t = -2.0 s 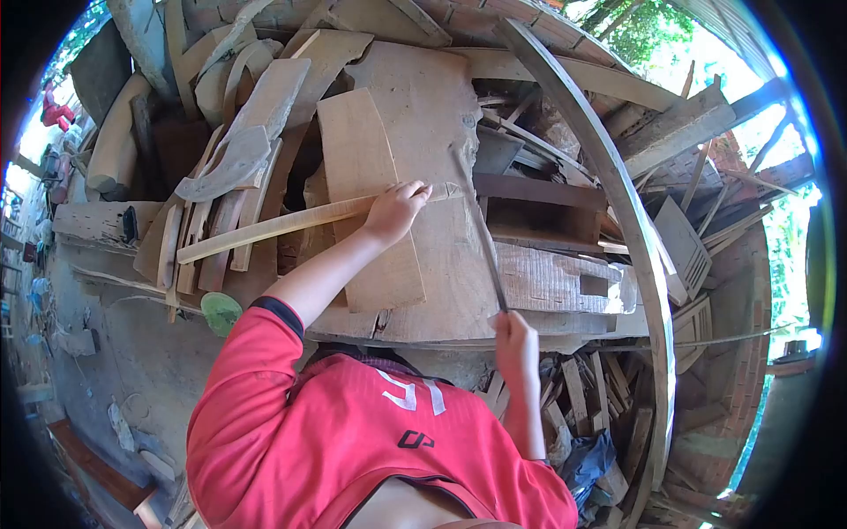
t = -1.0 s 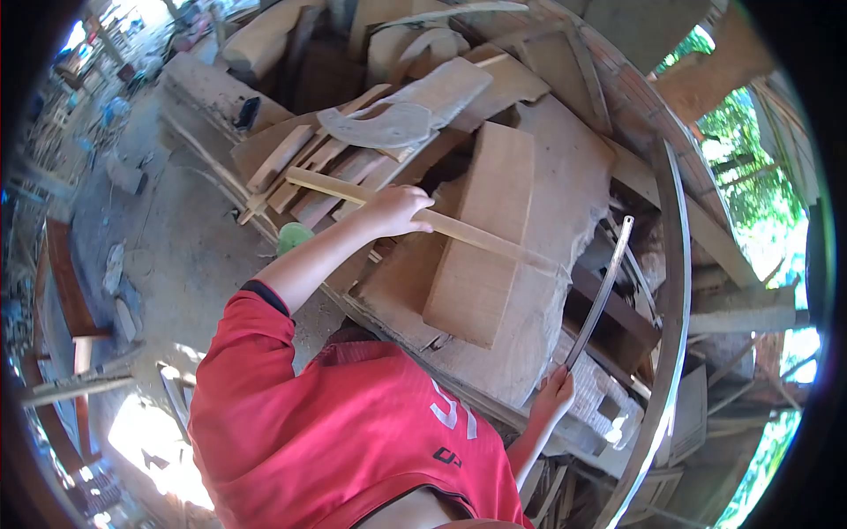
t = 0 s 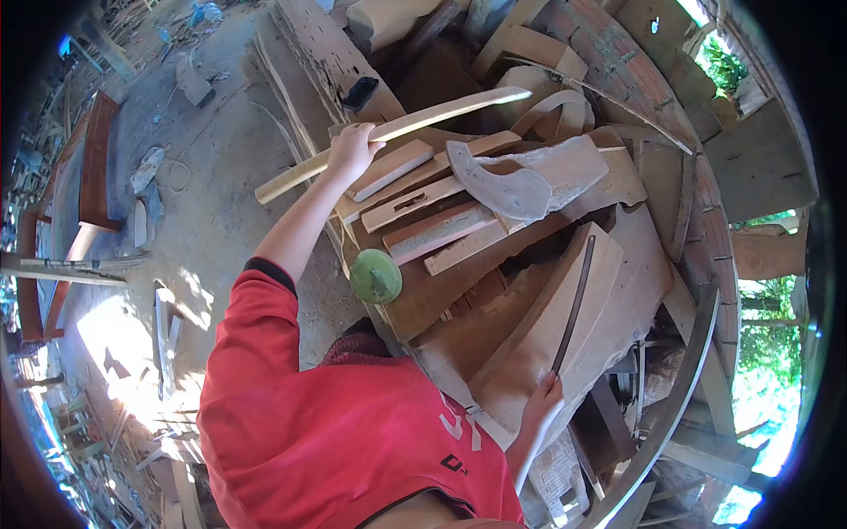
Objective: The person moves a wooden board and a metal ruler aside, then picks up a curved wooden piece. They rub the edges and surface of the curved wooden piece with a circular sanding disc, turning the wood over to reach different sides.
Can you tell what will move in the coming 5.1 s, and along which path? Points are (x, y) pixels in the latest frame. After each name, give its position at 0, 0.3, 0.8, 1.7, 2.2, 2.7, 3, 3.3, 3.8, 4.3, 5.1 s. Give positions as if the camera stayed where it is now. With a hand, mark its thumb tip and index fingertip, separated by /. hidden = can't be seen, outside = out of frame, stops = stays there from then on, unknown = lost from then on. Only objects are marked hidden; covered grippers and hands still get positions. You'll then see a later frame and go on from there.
metal ruler with white end: (576, 307) (571, 312) (567, 326) stops
green sanding disc: (376, 276) (376, 276) (376, 276) (407, 296) (494, 347) (581, 381) (561, 379) (557, 380) (558, 380) (560, 382) (599, 387)
flat curved wooden piece: (500, 188) (500, 188) (500, 188) (500, 188) (500, 188) (500, 188) (500, 188) (504, 187) (504, 186) (574, 276) (560, 351)
left hand: (382, 142)/(370, 128) (384, 149)/(378, 141) (388, 211)/(383, 195) (412, 282)/(398, 279) (476, 361)/(488, 334) (466, 226)/(460, 197) (466, 183)/(456, 163) (479, 191)/(471, 157) (487, 212)/(492, 166) (559, 313)/(569, 262) (556, 390)/(598, 358)
right hand: (550, 372)/(545, 374) (548, 373)/(544, 378) (545, 384)/(572, 380) (493, 388)/(536, 363) (495, 378)/(495, 353) (566, 397)/(579, 380) (549, 393)/(557, 376) (541, 390)/(552, 377) (541, 393)/(553, 378) (544, 395)/(557, 381) (587, 387)/(598, 378)

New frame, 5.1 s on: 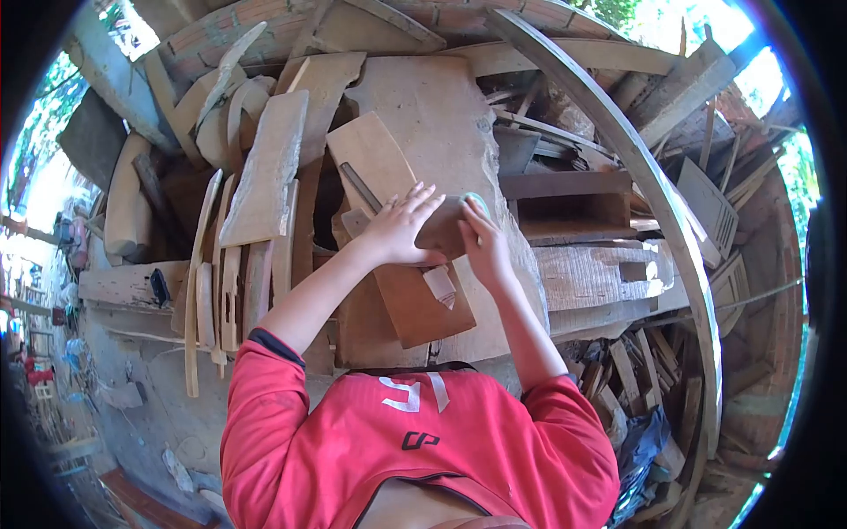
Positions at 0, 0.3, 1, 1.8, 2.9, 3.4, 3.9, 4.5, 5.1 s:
green sanding disc: (476, 208) (474, 218) (474, 235) (479, 202) (475, 191) (475, 194) (471, 186) (468, 179) (474, 196)
left hand: (441, 262)/(438, 196) (445, 244)/(431, 192) (448, 261)/(431, 190) (446, 272)/(447, 206) (447, 262)/(442, 200) stops
right hand: (463, 223)/(462, 205) (455, 231)/(455, 216) (456, 254)/(453, 242) (479, 217)/(472, 205) (477, 201)/(472, 192) (474, 205)/(470, 195) (467, 194)/(465, 186) (470, 195)/(467, 183) (475, 211)/(472, 198)

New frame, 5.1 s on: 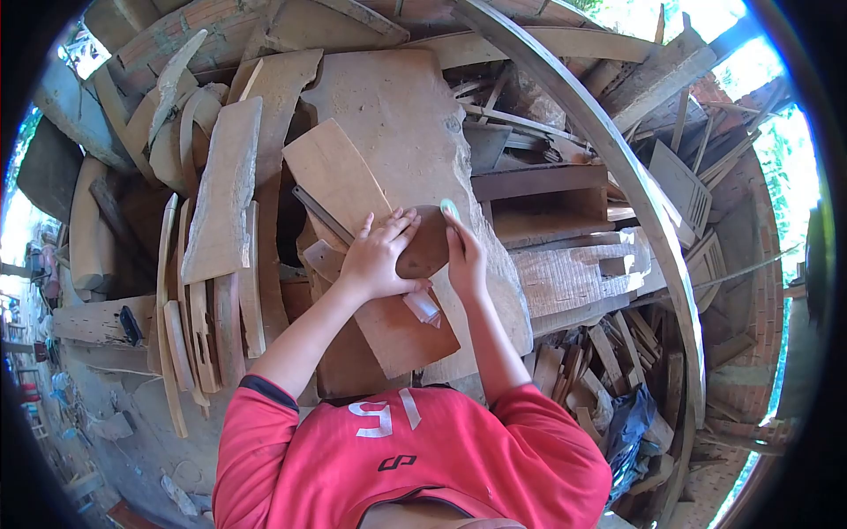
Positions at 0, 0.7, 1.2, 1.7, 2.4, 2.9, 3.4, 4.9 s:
green sanding disc: (450, 212) (457, 253) (457, 247) (455, 257) (470, 258) (466, 248) (427, 218) (434, 230)
flat curved wooden piece: (405, 249) (408, 249) (406, 250) (405, 251) (387, 246) stops
right hand: (452, 228)/(447, 213) (462, 263)/(459, 252) (461, 256)/(458, 245) (454, 272)/(453, 258) (476, 266)/(474, 251) (470, 257)/(468, 241) (417, 239)/(415, 221) (428, 266)/(419, 244)

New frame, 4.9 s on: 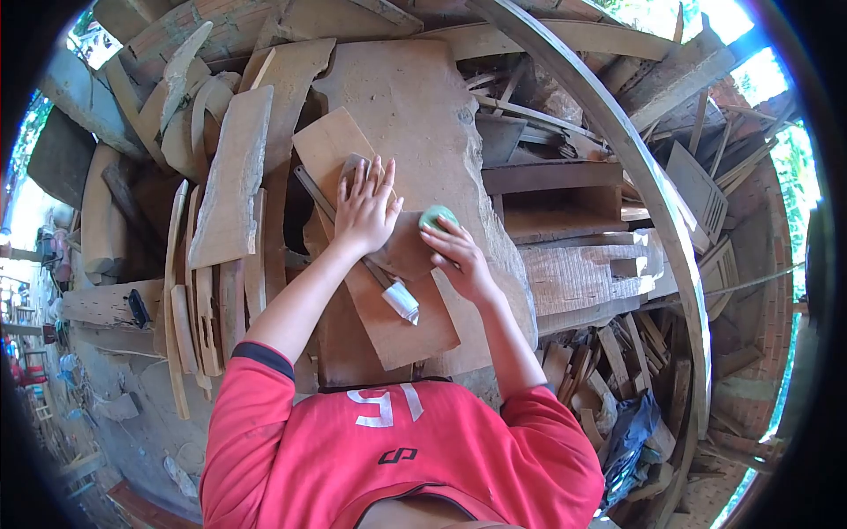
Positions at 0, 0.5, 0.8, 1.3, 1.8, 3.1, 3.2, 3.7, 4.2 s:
green sanding disc: (439, 222) (437, 221) (446, 236) (447, 236) (444, 236) (433, 222) (435, 233) (447, 249) (419, 213)
right hand: (431, 258)/(423, 235) (427, 256)/(419, 235) (433, 270)/(428, 247) (428, 270)/(426, 247) (428, 275)/(423, 250) (419, 257)/(415, 232) (422, 267)/(418, 242) (431, 281)/(428, 254) (410, 237)/(407, 217)

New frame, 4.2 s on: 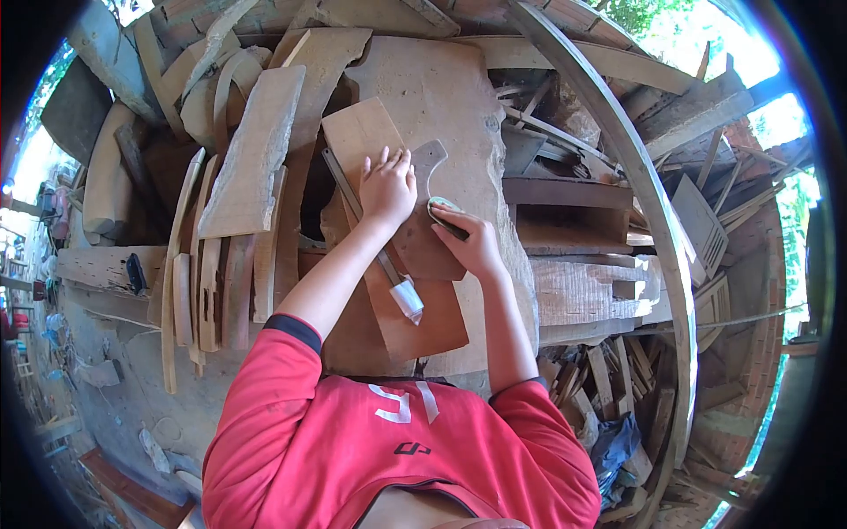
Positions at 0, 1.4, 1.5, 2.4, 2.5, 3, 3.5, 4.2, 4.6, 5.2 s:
green sanding disc: (446, 210) (461, 221) (462, 221) (456, 218) (452, 219) (449, 222) (459, 230) (457, 220) (457, 217) (453, 210)
right hand: (434, 233)/(433, 213) (459, 241)/(453, 225) (459, 242)/(453, 226) (452, 238)/(444, 220) (451, 240)/(445, 222) (453, 242)/(448, 223) (457, 256)/(451, 238) (452, 240)/(444, 225) (445, 240)/(439, 224) (441, 233)/(435, 212)

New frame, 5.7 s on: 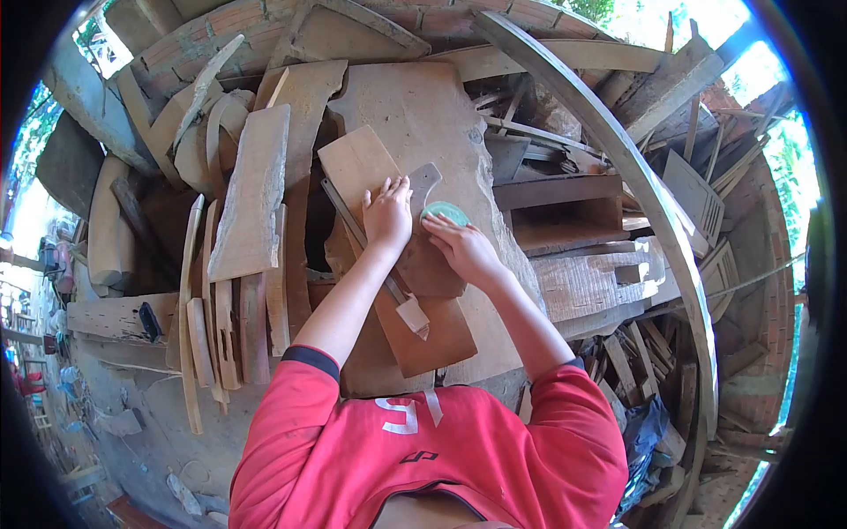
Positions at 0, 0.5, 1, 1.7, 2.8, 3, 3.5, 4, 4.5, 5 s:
green sanding disc: (445, 220) (436, 216) (437, 196) (440, 173) (447, 170) (449, 177) (447, 175) (446, 177) (446, 172) (443, 169)
right hand: (431, 241)/(424, 223) (423, 239)/(415, 220) (424, 216)/(416, 200) (422, 186)/(417, 171) (424, 184)/(424, 165) (424, 192)/(423, 174) (426, 187)/(426, 173) (423, 189)/(423, 176) (426, 184)/(423, 171) (435, 179)/(431, 169)

